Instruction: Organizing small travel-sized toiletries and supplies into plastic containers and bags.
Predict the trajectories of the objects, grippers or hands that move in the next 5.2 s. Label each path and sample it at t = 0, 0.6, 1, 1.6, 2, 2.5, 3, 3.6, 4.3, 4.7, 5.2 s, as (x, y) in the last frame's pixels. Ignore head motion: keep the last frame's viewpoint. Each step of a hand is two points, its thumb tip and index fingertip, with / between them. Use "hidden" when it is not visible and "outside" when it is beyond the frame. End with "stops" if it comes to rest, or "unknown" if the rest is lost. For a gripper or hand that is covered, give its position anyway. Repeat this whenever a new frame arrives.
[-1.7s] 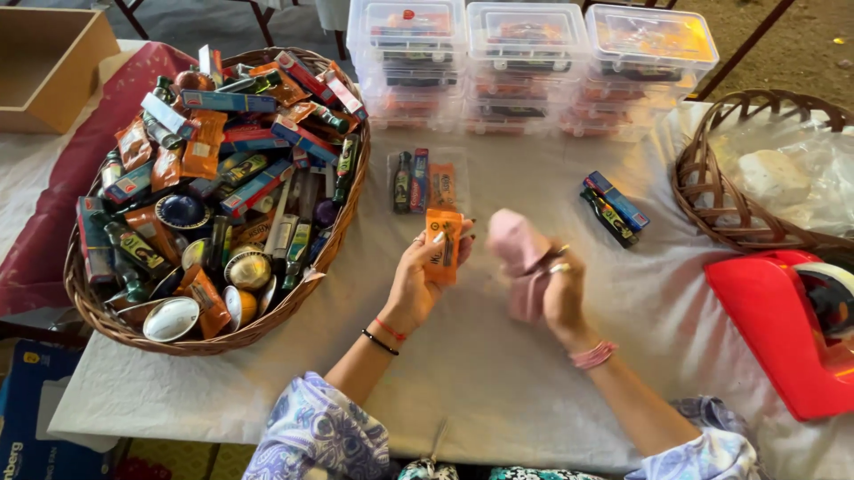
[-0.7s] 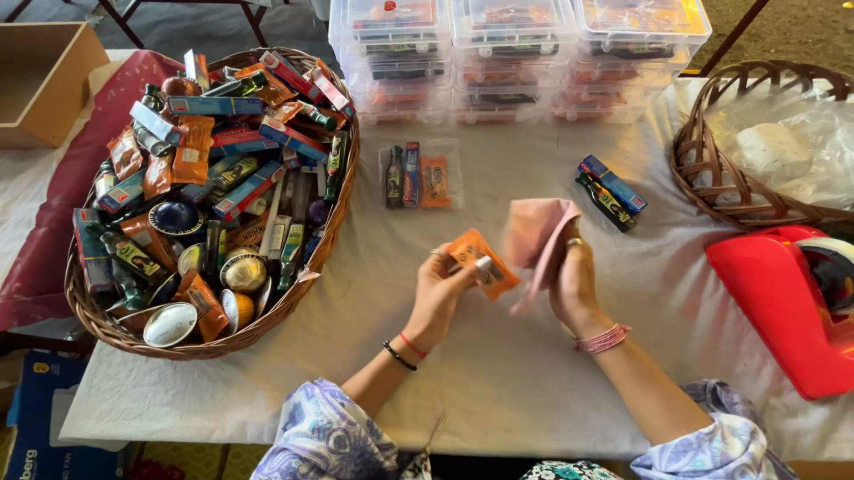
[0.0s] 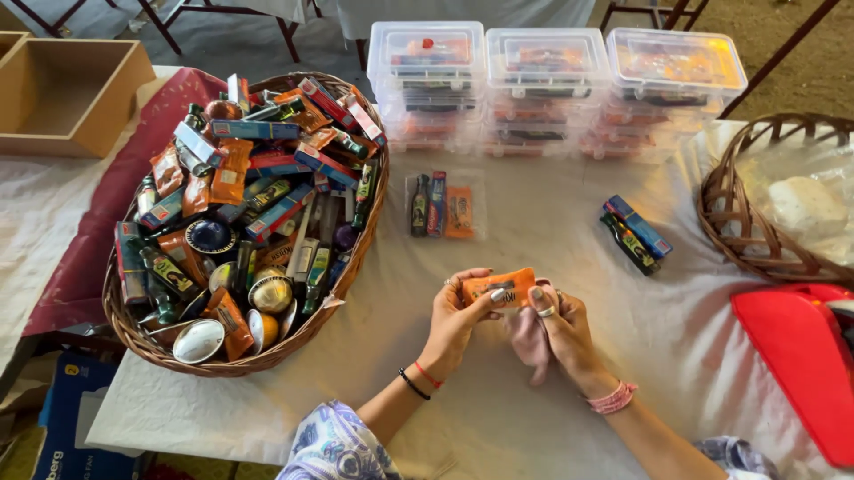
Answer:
orange sachet: (499, 289) (500, 278) (499, 276) (499, 272) (519, 292) (523, 291) (506, 286) (486, 284) (509, 284) (511, 271) (511, 271)
pink cloth: (531, 333) (572, 268) (506, 282) (575, 268) (548, 290) (573, 278) (564, 287) (549, 311) (531, 340) (632, 272) (570, 275)
small dark green bottle: (628, 244) (628, 244) (628, 244) (628, 244) (628, 244) (628, 244) (628, 244) (628, 244) (628, 244) (623, 212) (534, 246)
blue and red toothpaste box: (639, 227) (639, 227) (639, 227) (639, 227) (639, 227) (639, 227) (639, 227) (639, 227) (639, 227) (638, 202) (550, 229)
left hand: (493, 292)/(487, 272) (493, 287)/(493, 271) (457, 263)/(517, 270) (489, 277)/(497, 255) (527, 303)/(521, 281) (516, 298)/(514, 256) (485, 278)/(528, 275) (429, 263)/(500, 252) (485, 293)/(504, 255) (470, 275)/(478, 232) (488, 275)/(497, 248)
right hand: (537, 293)/(538, 318) (591, 271)/(575, 271) (500, 327)/(491, 286) (619, 253)/(588, 235) (541, 288)/(535, 272) (571, 267)/(555, 279) (577, 285)/(563, 258) (525, 368)/(479, 343) (516, 311)/(516, 281) (639, 239)/(639, 219) (590, 261)/(584, 245)

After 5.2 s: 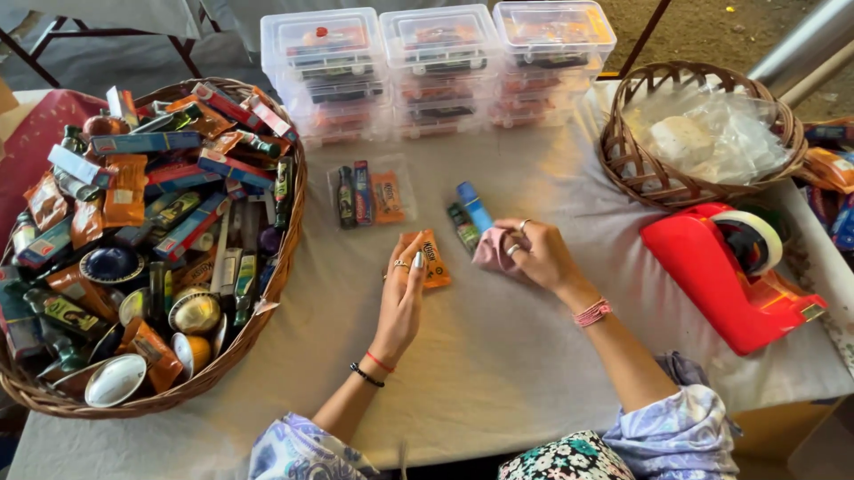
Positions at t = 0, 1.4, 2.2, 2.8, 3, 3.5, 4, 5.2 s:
pink cloth: (498, 249) (601, 213) stops
blue and red toothpaste box: (475, 209) (492, 214) stops
clear plastic zip bag: hidden (754, 115) (823, 20) (473, 276) (464, 283) (437, 244) (464, 200) (420, 231)
left hand: (420, 263)/(426, 236) (438, 251)/(429, 220) (444, 265)/(427, 230) (406, 246)/(472, 250) (436, 250)/(447, 253) (398, 236)/(406, 232) (433, 246)/(436, 245) (399, 240)/(417, 220)
right hand: (515, 234)/(508, 219) (779, 107)/(777, 99) outside (486, 234)/(464, 231) (486, 212)/(476, 208) (489, 236)/(477, 227) (495, 226)/(487, 227) (492, 238)/(472, 228)

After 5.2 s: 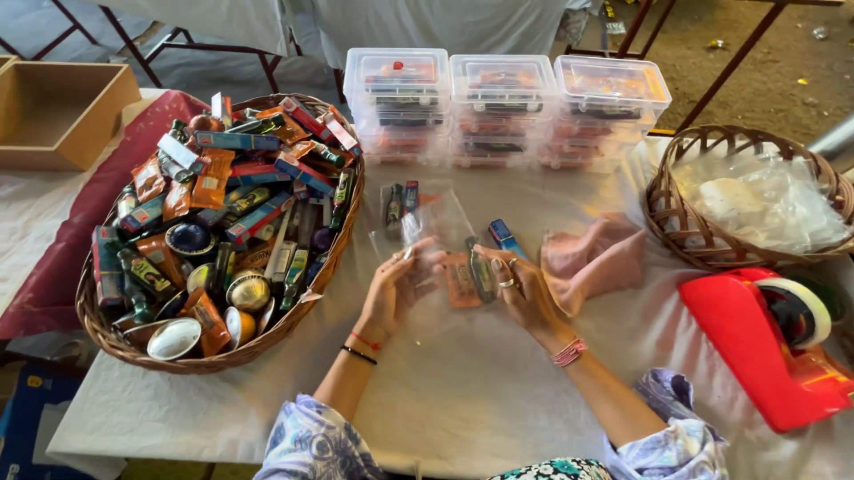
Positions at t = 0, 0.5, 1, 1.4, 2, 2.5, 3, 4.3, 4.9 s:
small dark green bottle: (479, 271) (479, 271) (513, 238) (509, 210) (504, 222) (496, 235) (461, 257) (441, 320) (443, 321)
blue and red toothpaste box: (507, 243) (507, 243) (507, 243) (507, 243) (507, 243) (507, 243) hidden (516, 222) (488, 227)
clear plastic zip bag: (430, 249) (452, 302) (461, 310) (478, 312) (470, 320) (469, 313) stops
left hand: (410, 255)/(430, 239) (427, 262)/(454, 262) (454, 281)/(475, 287) (459, 287)/(473, 290) (452, 280)/(471, 283) (451, 277)/(472, 279) (461, 288)/(479, 278) (451, 286)/(466, 281) (454, 285)/(468, 278)
right hand: (495, 266)/(478, 253) (483, 279)/(477, 254) (534, 239)/(522, 223) (513, 204)/(505, 186) (502, 217)/(506, 187) (499, 227)/(499, 202) (466, 247)/(471, 219) (519, 218)/(509, 218) (497, 235)/(497, 211)

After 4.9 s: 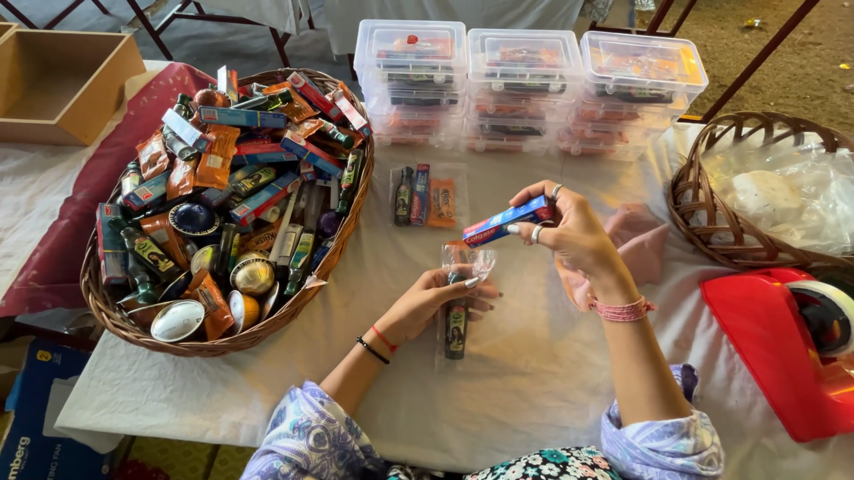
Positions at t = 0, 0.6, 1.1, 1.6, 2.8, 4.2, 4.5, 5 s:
orange sachet: (462, 260) (462, 260) (462, 260) (462, 260) (460, 258) (534, 199) (507, 232) (502, 278)
blue and red toothpaste box: (508, 221) (507, 224) (491, 252) (478, 290) (472, 320) (471, 317) (471, 317) (465, 310)
left hand: (469, 281)/(483, 273) (468, 284)/(485, 274) (472, 296)/(488, 276) (475, 295)/(492, 279) (471, 299)/(487, 282) (469, 295)/(488, 274) (469, 295)/(486, 272) (467, 282)/(478, 258)
right hand: (517, 230)/(517, 203) (523, 216)/(533, 188) (499, 236)/(502, 209) (486, 249)/(489, 243) (473, 267)/(472, 238) (536, 197)/(560, 170) (508, 227)/(518, 192) (502, 249)/(502, 245)

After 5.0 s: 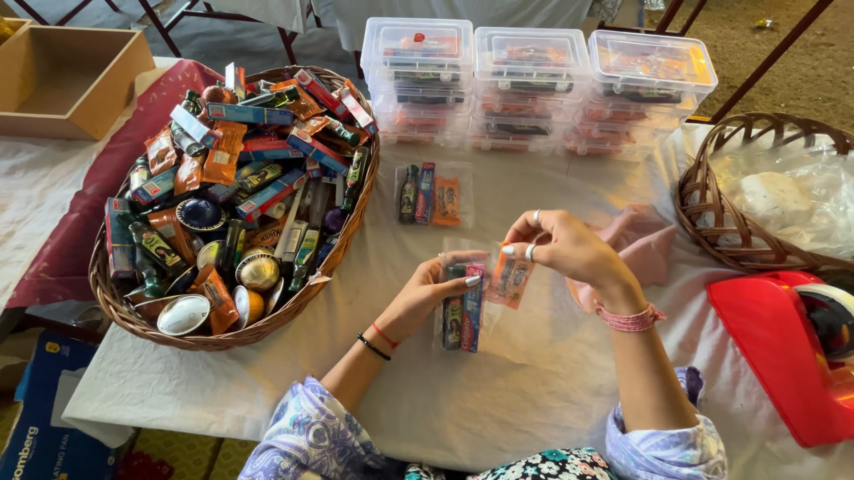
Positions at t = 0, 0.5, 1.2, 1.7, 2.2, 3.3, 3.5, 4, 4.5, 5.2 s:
orange sachet: (510, 277) (485, 276) (503, 271) (507, 270) (513, 274) (491, 313) (491, 311) (513, 261) (535, 213) (516, 205)
small dark green bottle: (452, 311) (440, 281) (454, 262) (460, 260) (465, 265) (450, 295) (451, 294) (451, 295) (490, 215) (478, 195)
blue and red toothpaste box: (472, 308) (458, 270) (476, 261) (482, 259) (487, 264) (469, 296) (469, 294) (469, 289) (508, 211) (494, 193)
clear plastic zip bag: (486, 301) (475, 270) (493, 258) (493, 257) (496, 260) (478, 299) (477, 299) (477, 300) (511, 216) (502, 198)
left hand: (474, 281)/(485, 257) (450, 259)/(459, 229) (442, 230)/(460, 223) (447, 240)/(454, 229) (449, 245)/(452, 240) (441, 248)/(440, 233) (441, 253)/(444, 246) (434, 254)/(442, 244) (449, 265)/(444, 241) (448, 260)/(426, 229)
right hand: (510, 248)/(510, 244) (505, 255)/(499, 241) (526, 249)/(525, 244) (537, 254)/(540, 244) (550, 244)/(557, 244) (518, 267)/(519, 275) (511, 271)/(518, 263) (458, 338)/(459, 290) (505, 252)/(498, 210) (504, 314)/(499, 286)

